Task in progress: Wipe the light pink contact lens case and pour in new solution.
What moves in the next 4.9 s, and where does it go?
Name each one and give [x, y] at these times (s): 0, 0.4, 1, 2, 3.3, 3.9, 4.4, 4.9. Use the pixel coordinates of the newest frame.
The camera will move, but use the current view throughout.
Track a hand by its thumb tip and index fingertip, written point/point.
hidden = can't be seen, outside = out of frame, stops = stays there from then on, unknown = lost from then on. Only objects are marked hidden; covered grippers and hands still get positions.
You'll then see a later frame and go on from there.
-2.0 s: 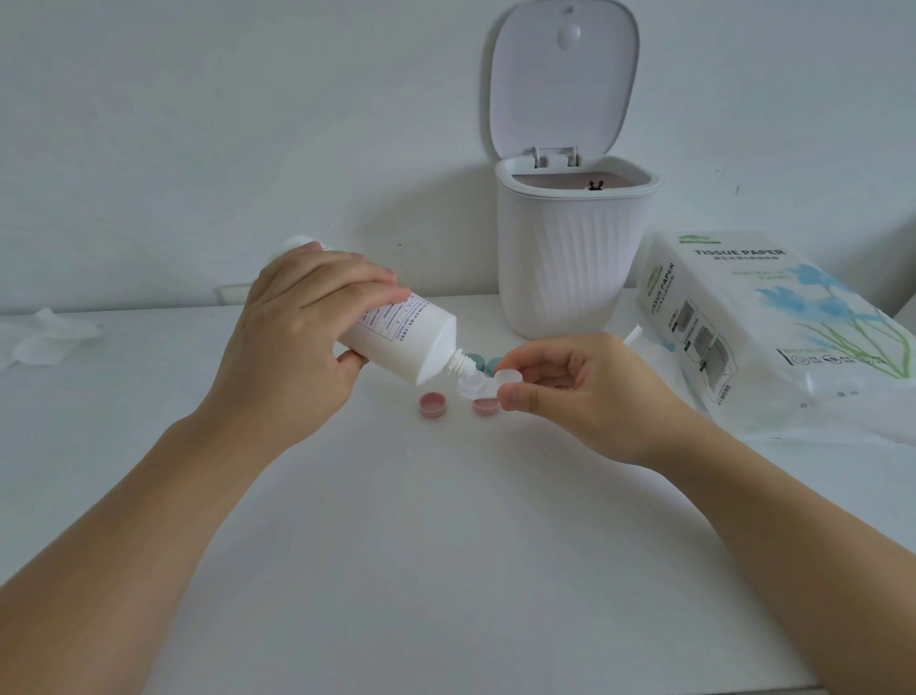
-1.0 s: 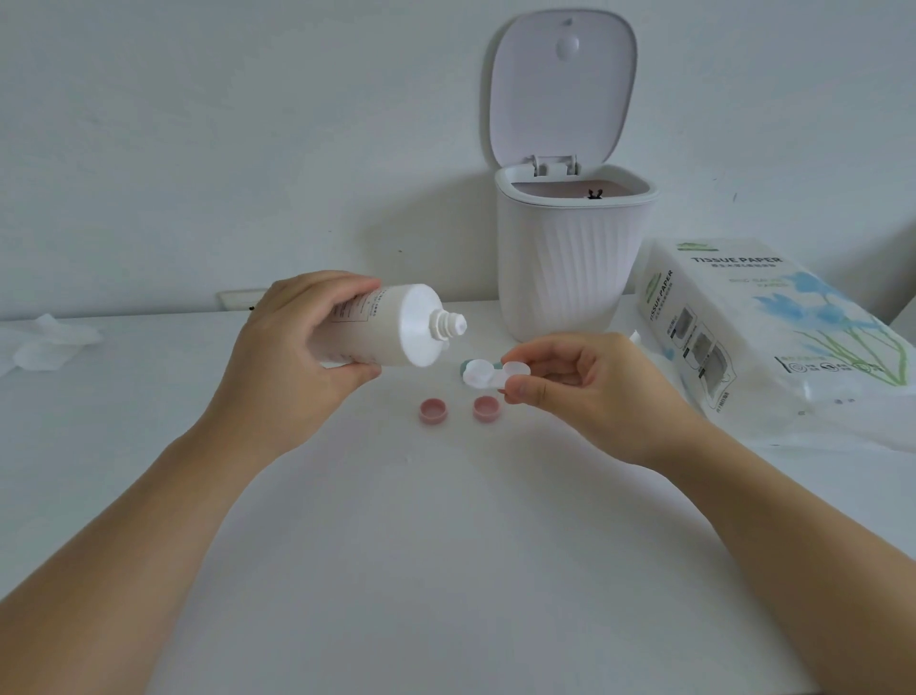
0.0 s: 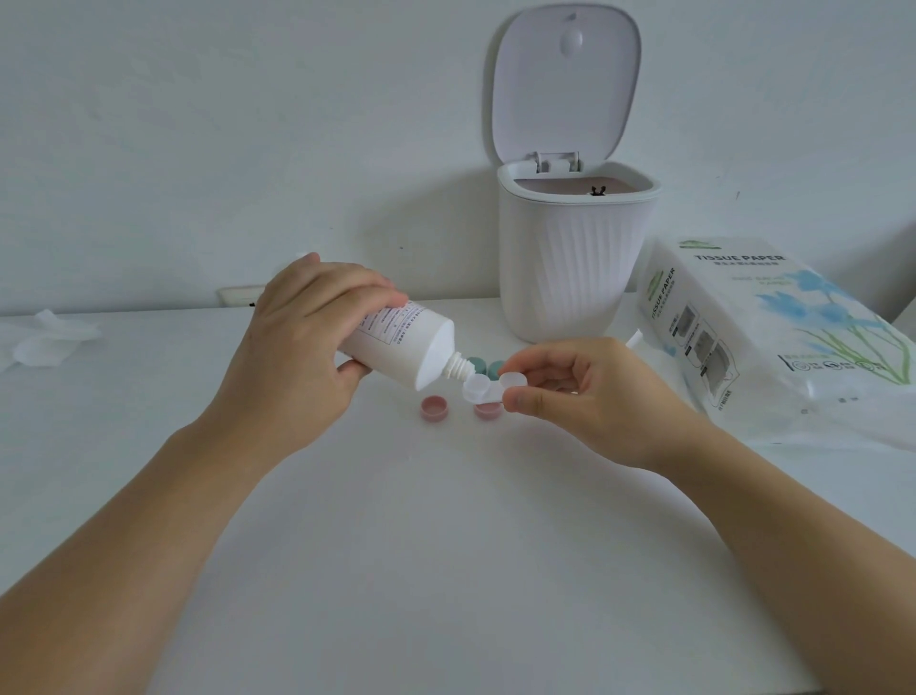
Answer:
light pink lens case base: [495, 387] [495, 386] [495, 385] [497, 373] [496, 378] [496, 420] [503, 442] [488, 443]
left hand: [364, 357]/[391, 298] [361, 352]/[390, 297] [362, 352]/[391, 295] [374, 369]/[376, 284] [376, 356]/[390, 287] [383, 363]/[367, 275] [390, 358]/[368, 275] [394, 366]/[377, 286]
right hand: [504, 396]/[498, 382] [502, 397]/[497, 380] [502, 393]/[497, 376] [509, 378]/[504, 369] [508, 383]/[501, 367] [505, 420]/[492, 405] [509, 437]/[483, 411] [491, 460]/[501, 430]

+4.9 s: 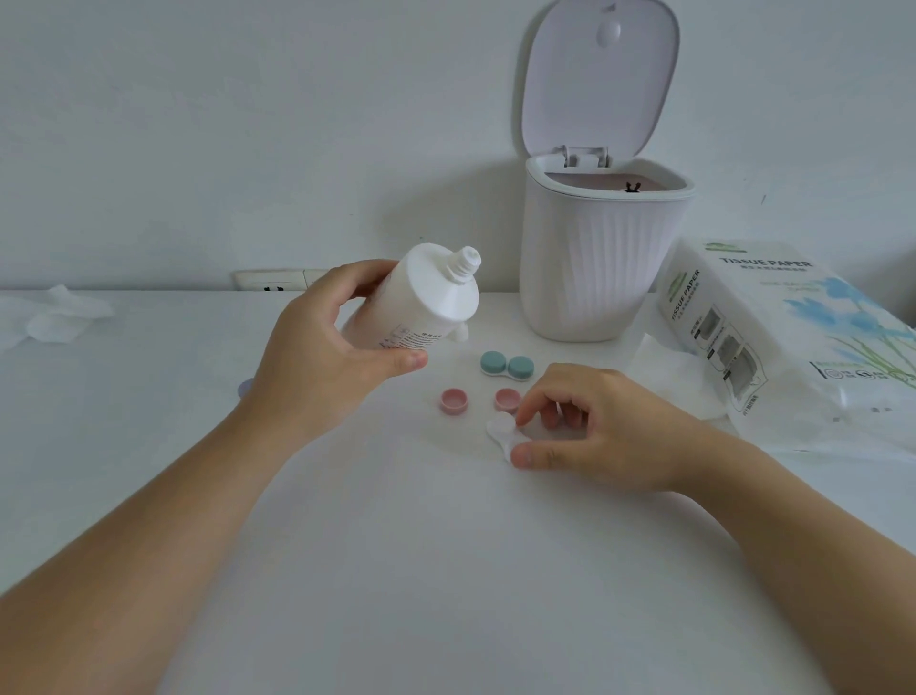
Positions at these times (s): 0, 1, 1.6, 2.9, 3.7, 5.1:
white solution bottle: [409, 307] [405, 327] [412, 336] [401, 317] [400, 319] [401, 327]
light pink lens case base: [511, 438] [529, 389] [533, 390] [523, 395] stops
left hand: [418, 357]/[407, 275] [402, 372]/[409, 284] [401, 369]/[421, 300] [383, 343]/[423, 294] [384, 344]/[424, 294] [388, 357]/[419, 300]
right hand: [516, 456]/[523, 426] [541, 406]/[532, 396] [548, 402]/[537, 395] [526, 406]/[527, 397] stops

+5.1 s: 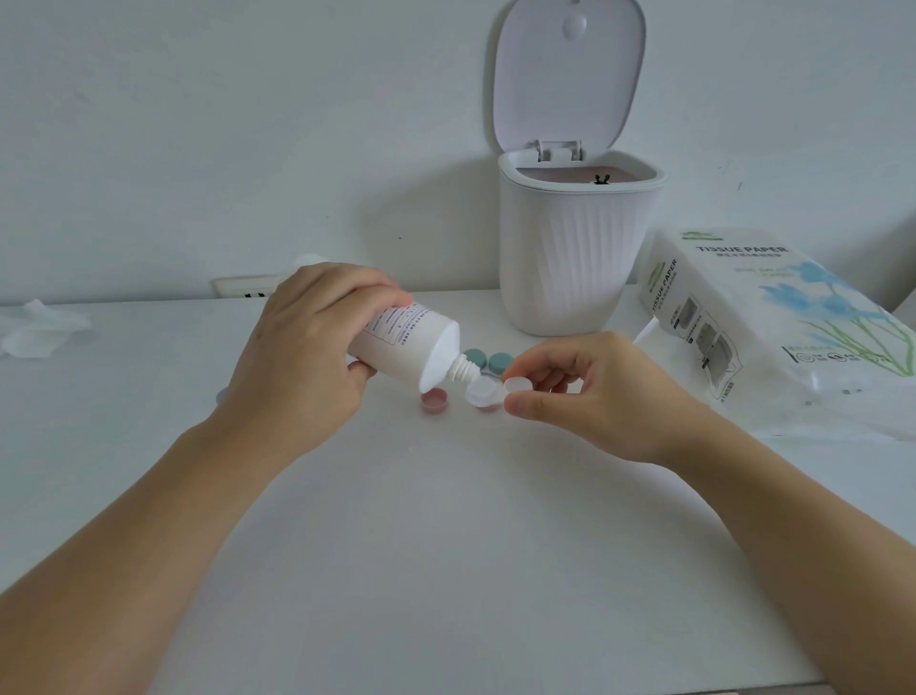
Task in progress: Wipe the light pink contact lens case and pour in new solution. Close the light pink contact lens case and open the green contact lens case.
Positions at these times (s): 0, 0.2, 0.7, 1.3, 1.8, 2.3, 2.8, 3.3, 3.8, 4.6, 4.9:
white solution bottle: [376, 328] [375, 326] [376, 322] [393, 321] [376, 305] [370, 304] [366, 294] stops
light pink lens case base: [499, 391] [499, 391] [500, 391] [503, 383] [504, 375] [504, 368] [497, 368] [476, 378] [481, 403] [466, 385] [466, 380]
light pink lens case cap: [488, 403] [488, 403] [488, 403] [488, 403] [488, 403] [488, 403] [488, 403] [488, 403] [501, 379] [525, 334] [497, 360]
left hand: [366, 359]/[393, 301] [362, 356]/[394, 299] [365, 352]/[398, 297] [388, 369]/[390, 285] [398, 330]/[363, 270] [389, 325]/[353, 262] [469, 382]/[460, 325] [469, 392]/[469, 372] [470, 408]/[473, 392] [460, 393]/[461, 374] [463, 387]/[466, 365]
right hand: [504, 402]/[504, 392] [504, 401]/[502, 390] [505, 400]/[504, 392] [516, 394]/[501, 384] [511, 384]/[503, 361] [516, 381]/[506, 353] [509, 382]/[500, 360] [518, 357]/[506, 348] [471, 400]/[487, 392] [520, 341]/[538, 328] [505, 375]/[488, 341]

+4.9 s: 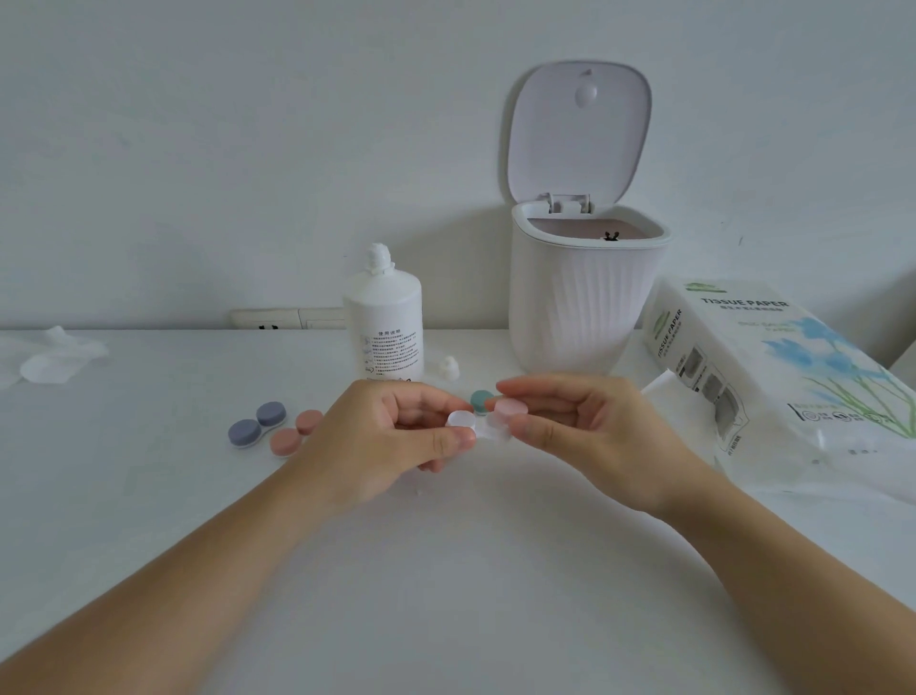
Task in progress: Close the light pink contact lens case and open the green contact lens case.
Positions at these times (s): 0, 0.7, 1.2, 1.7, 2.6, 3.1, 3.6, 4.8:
light pink lens case base: [479, 426] [491, 433] [491, 429] [489, 428] [488, 424] [488, 427] [504, 420] [494, 431]
light pink lens case cap: [511, 408] [510, 432] [509, 426] [507, 425] [504, 421] [506, 423] [523, 415] [513, 427]
light pink lens case cap: [445, 441] [445, 441] [445, 441] [445, 441] [445, 441] [445, 441] [445, 441] [471, 416]
left hand: [476, 433]/[479, 410] [484, 445]/[491, 418] [483, 441]/[487, 418] [486, 438]/[484, 415] [480, 433]/[485, 417] [483, 442]/[485, 424] [470, 456]/[460, 430] [483, 424]/[462, 412]
right hand: [518, 423]/[501, 387] [486, 459]/[509, 423] [488, 454]/[496, 420] [491, 450]/[491, 406] [500, 441]/[486, 406] [498, 441]/[491, 428] [516, 431]/[506, 415] [504, 442]/[501, 436]

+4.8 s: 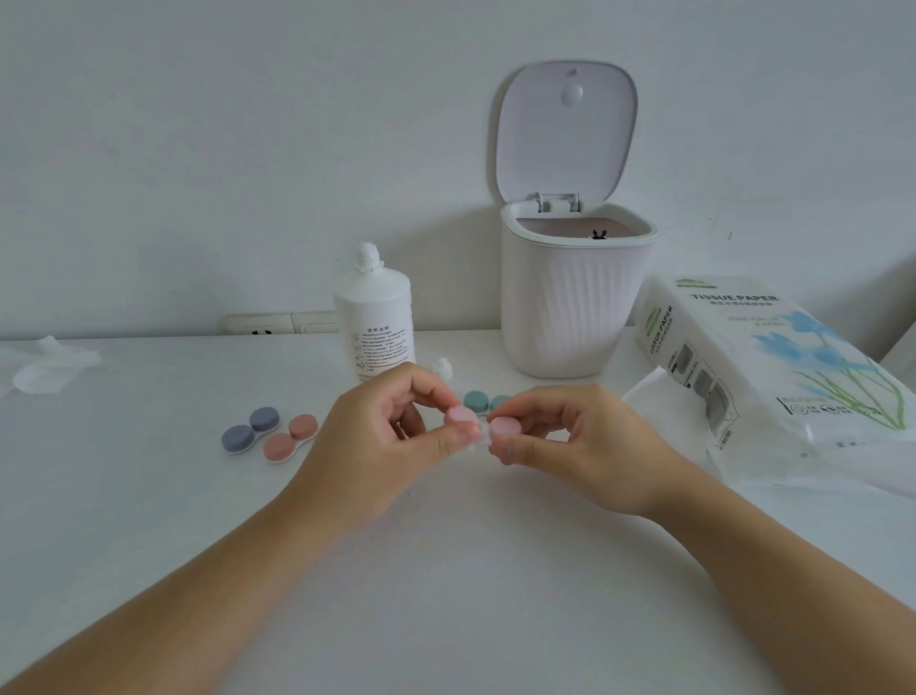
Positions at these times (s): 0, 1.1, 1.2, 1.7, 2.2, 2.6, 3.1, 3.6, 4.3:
light pink lens case base: [485, 431] [488, 432] [488, 433] [488, 431] [487, 433] [486, 438] [481, 449] [481, 447] [342, 430]
light pink lens case cap: [504, 427] [505, 426] [505, 427] [505, 426] [505, 428] [504, 432] [500, 443] [499, 442] [357, 424]
light pink lens case cap: [461, 417] [471, 428] [469, 427] [469, 427] [468, 428] [467, 436] [461, 446] [463, 444] [323, 432]
left hand: [473, 425]/[452, 413] [485, 448]/[473, 409] [478, 443]/[462, 421] [479, 443]/[464, 421] [477, 438]/[459, 435] [483, 452]/[468, 443] [472, 462]/[464, 446] [471, 464]/[471, 443] [334, 439]/[329, 435]
right hand: [495, 442]/[492, 436] [497, 442]/[492, 434] [497, 443]/[491, 433] [497, 444]/[491, 432] [496, 446]/[490, 437] [495, 453]/[486, 438] [489, 464]/[481, 452] [490, 461]/[479, 446] [519, 402]/[516, 380]

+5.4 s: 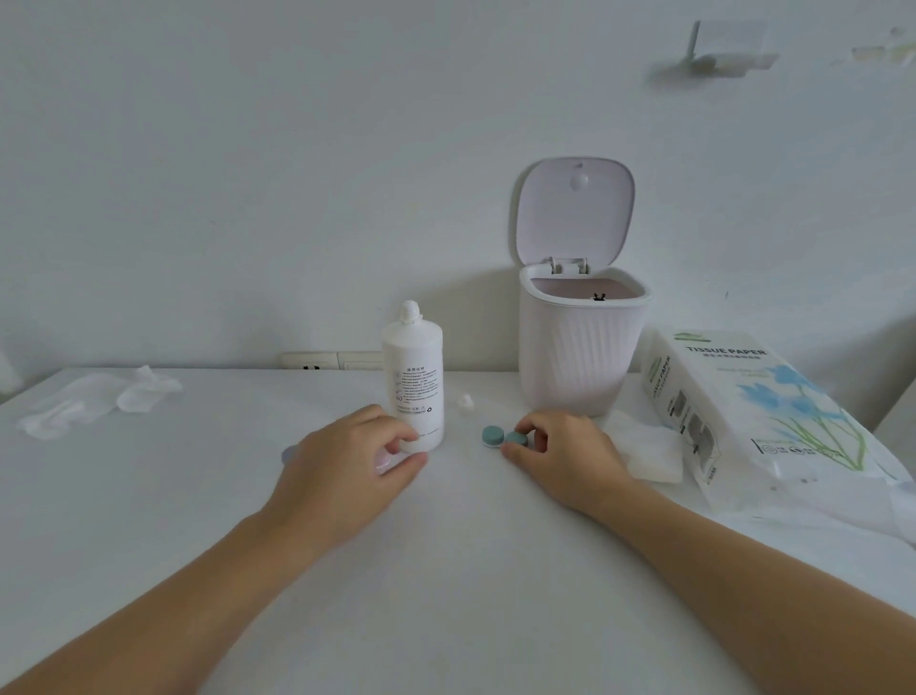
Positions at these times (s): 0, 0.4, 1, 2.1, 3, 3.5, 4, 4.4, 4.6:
light pink lens case base: [386, 463] [379, 462] [368, 461] stops
light pink lens case cap: [398, 459] [390, 456] [379, 451] stops
green contact lens case: [505, 438] [495, 467] [487, 481] [489, 485] stops
green lens case cap: [517, 438] [508, 465] [498, 478] [501, 484] [505, 485] [504, 482] [507, 484] [514, 448] [523, 444]
left hand: [421, 457]/[412, 444] [493, 473]/[487, 439] [491, 495]/[487, 477] [492, 506]/[486, 488] stops
right hand: [506, 437]/[519, 439] [494, 477]/[503, 467] [494, 492]/[510, 482] [492, 500]/[498, 483] [511, 505]/[493, 491] [500, 506]/[489, 479] [496, 506]/[492, 481] [514, 460]/[501, 447] [518, 457]/[523, 445]

